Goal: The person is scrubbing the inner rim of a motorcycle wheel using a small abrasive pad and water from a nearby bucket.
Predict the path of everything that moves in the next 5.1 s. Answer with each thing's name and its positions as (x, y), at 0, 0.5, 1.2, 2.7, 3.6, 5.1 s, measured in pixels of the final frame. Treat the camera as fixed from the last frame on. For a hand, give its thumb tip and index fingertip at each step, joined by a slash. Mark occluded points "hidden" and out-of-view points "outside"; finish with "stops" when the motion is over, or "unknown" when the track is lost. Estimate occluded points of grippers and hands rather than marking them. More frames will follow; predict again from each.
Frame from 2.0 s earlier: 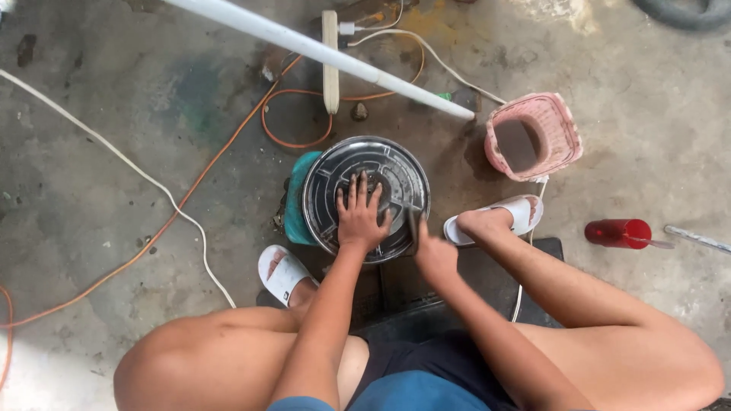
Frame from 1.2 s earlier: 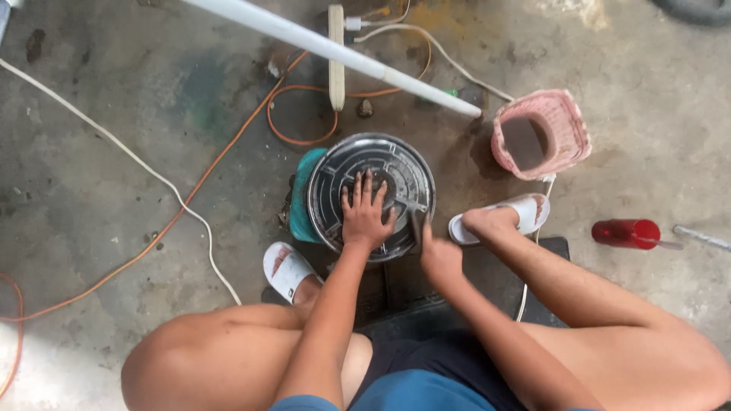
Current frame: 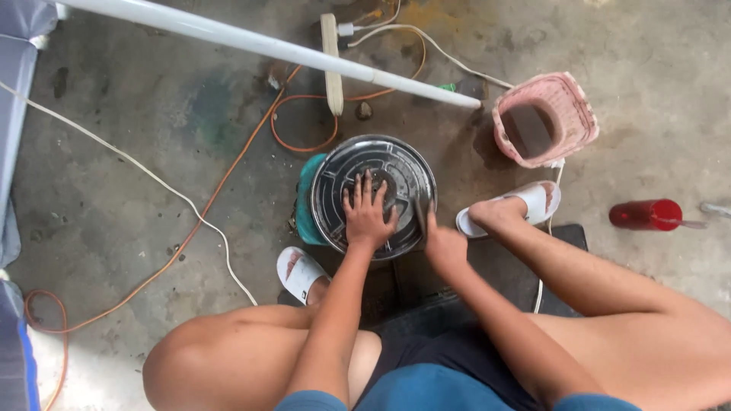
right hand: (436, 237)/(429, 212) (437, 225)/(429, 195) (441, 230)/(435, 204) (438, 225)/(432, 199) (435, 230)/(430, 203) (428, 249)/(424, 219)

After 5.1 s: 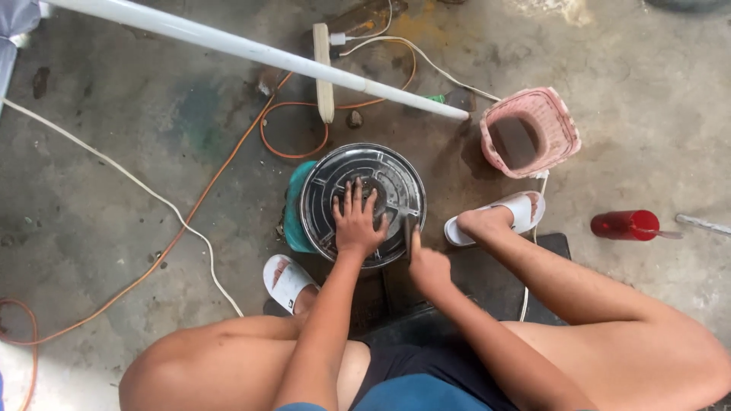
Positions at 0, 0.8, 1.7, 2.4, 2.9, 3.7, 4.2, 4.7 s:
small dark abrasive pad: (408, 233) (410, 229) (414, 220) (409, 238) (413, 215) (413, 229) (418, 213) (417, 226)
right hand: (421, 258)/(417, 227) (421, 253)/(423, 222) (417, 256)/(425, 219) (395, 261)/(419, 232) (399, 238)/(424, 206) (403, 254)/(419, 226) (414, 227)/(420, 201) (415, 245)/(419, 216)

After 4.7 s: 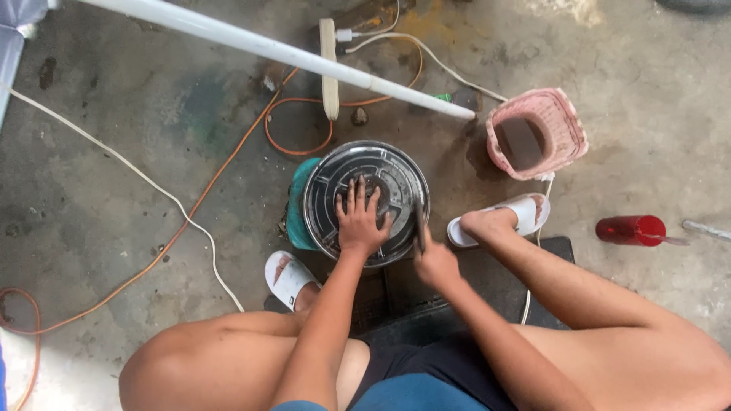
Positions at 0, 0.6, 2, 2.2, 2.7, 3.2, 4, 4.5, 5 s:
small dark abrasive pad: (419, 223) (416, 213) (412, 186) (415, 192) (410, 232) (411, 233) (416, 212) (416, 221) (421, 205)
right hand: (417, 242)/(421, 213) (424, 245)/(425, 209) (428, 206)/(419, 178) (426, 218)/(423, 185) (403, 263)/(421, 230) (387, 264)/(421, 233) (394, 233)/(427, 206) (389, 251)/(422, 221) (393, 230)/(424, 202)

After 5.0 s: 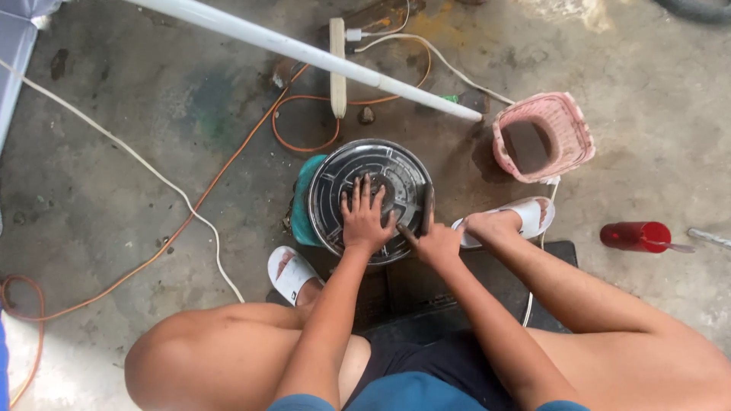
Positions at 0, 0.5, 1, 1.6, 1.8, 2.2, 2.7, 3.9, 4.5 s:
right hand: (399, 229)/(430, 201) (390, 242)/(419, 254) (401, 229)/(426, 243) (423, 232)/(432, 209) (423, 244)/(432, 215) (421, 225)/(425, 219) (426, 228)/(434, 222) (424, 216)/(434, 212) (428, 199)/(436, 198)

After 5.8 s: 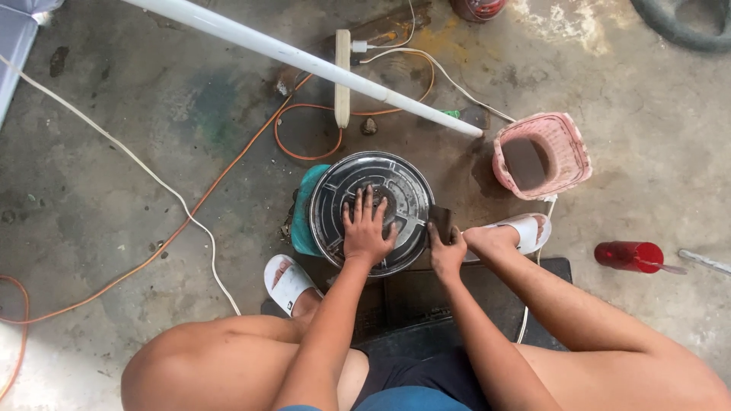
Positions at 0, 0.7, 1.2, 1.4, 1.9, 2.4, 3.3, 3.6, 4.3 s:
small dark abrasive pad: (440, 221) (441, 214) (440, 223) (433, 210) (434, 224) (432, 218) (426, 203) (429, 211) (431, 221)
right hand: (429, 222)/(439, 228) (432, 215)/(441, 221) (430, 222)/(441, 222) (428, 218)/(438, 204) (430, 232)/(433, 224) (429, 229)/(433, 221) (428, 216)/(427, 201) (428, 222)/(429, 209) (427, 232)/(431, 223)

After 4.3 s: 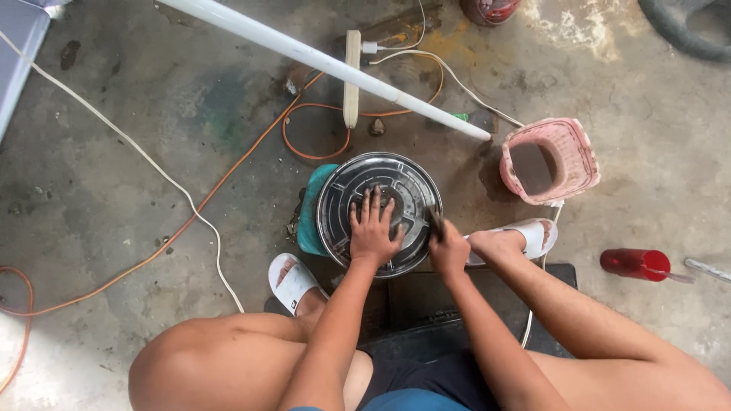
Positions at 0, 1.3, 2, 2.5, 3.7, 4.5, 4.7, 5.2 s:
small dark abrasive pad: (435, 221) (437, 219) (437, 228) (434, 229) (430, 239) (433, 234) stops
right hand: (431, 233)/(436, 224) (434, 230)/(442, 226) (431, 241)/(437, 240) (431, 245)/(436, 234) (420, 263)/(432, 236) (425, 248)/(434, 238) (426, 248)/(436, 234) (429, 246)/(437, 231)

